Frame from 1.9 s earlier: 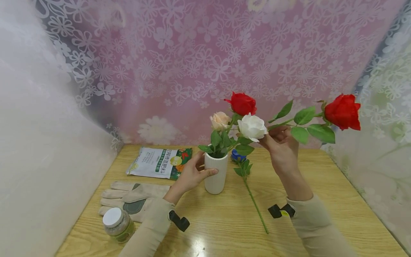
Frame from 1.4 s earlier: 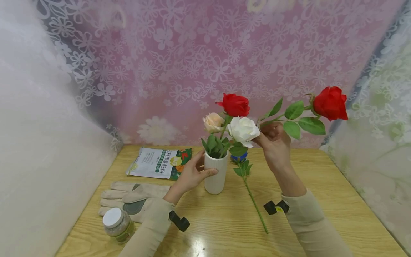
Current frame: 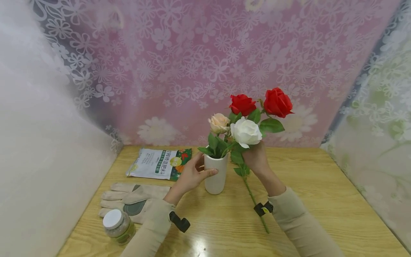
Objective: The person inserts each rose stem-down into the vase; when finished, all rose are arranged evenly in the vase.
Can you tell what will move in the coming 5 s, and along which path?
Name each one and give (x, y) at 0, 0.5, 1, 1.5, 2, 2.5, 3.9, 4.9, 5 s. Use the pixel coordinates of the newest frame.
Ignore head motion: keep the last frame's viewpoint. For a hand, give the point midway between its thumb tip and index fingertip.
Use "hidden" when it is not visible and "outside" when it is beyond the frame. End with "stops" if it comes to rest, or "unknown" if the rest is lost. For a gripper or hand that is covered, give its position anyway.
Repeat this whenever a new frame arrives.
large red rose: (266, 116) (266, 117) (267, 118) (266, 118) (265, 117) (266, 117) (262, 117) (240, 125) (242, 125)
white rose: (245, 133) (245, 133) (245, 133) (245, 133) (244, 137) (246, 134) (234, 117) (216, 117) (216, 117)
right hand: (247, 143) (249, 146) (250, 148) (241, 155) (240, 146) (240, 154) (229, 139) (227, 146) (228, 149)

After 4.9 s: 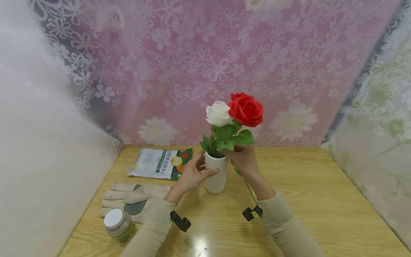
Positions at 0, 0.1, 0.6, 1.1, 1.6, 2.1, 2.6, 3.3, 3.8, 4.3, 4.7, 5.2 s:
blue rose: (245, 180) (245, 180) (245, 180) (245, 180) (245, 180) (245, 180) (245, 180) (245, 180) (247, 177) (251, 177) (255, 159) (270, 141)
right hand: (227, 145) (229, 149) (232, 138) (230, 146) (232, 145) (244, 152) (257, 168) (253, 185) (251, 189) (255, 190) (256, 173) (259, 157)

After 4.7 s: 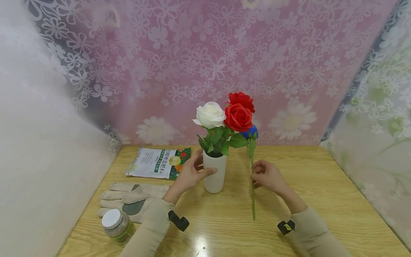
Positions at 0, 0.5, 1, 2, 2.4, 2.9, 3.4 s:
blue rose: (252, 158) (265, 140) (275, 137) (265, 124) (258, 125) (259, 126) hidden
right hand: (255, 172) (257, 156) (267, 141) (241, 142) (235, 144) (250, 136) unknown

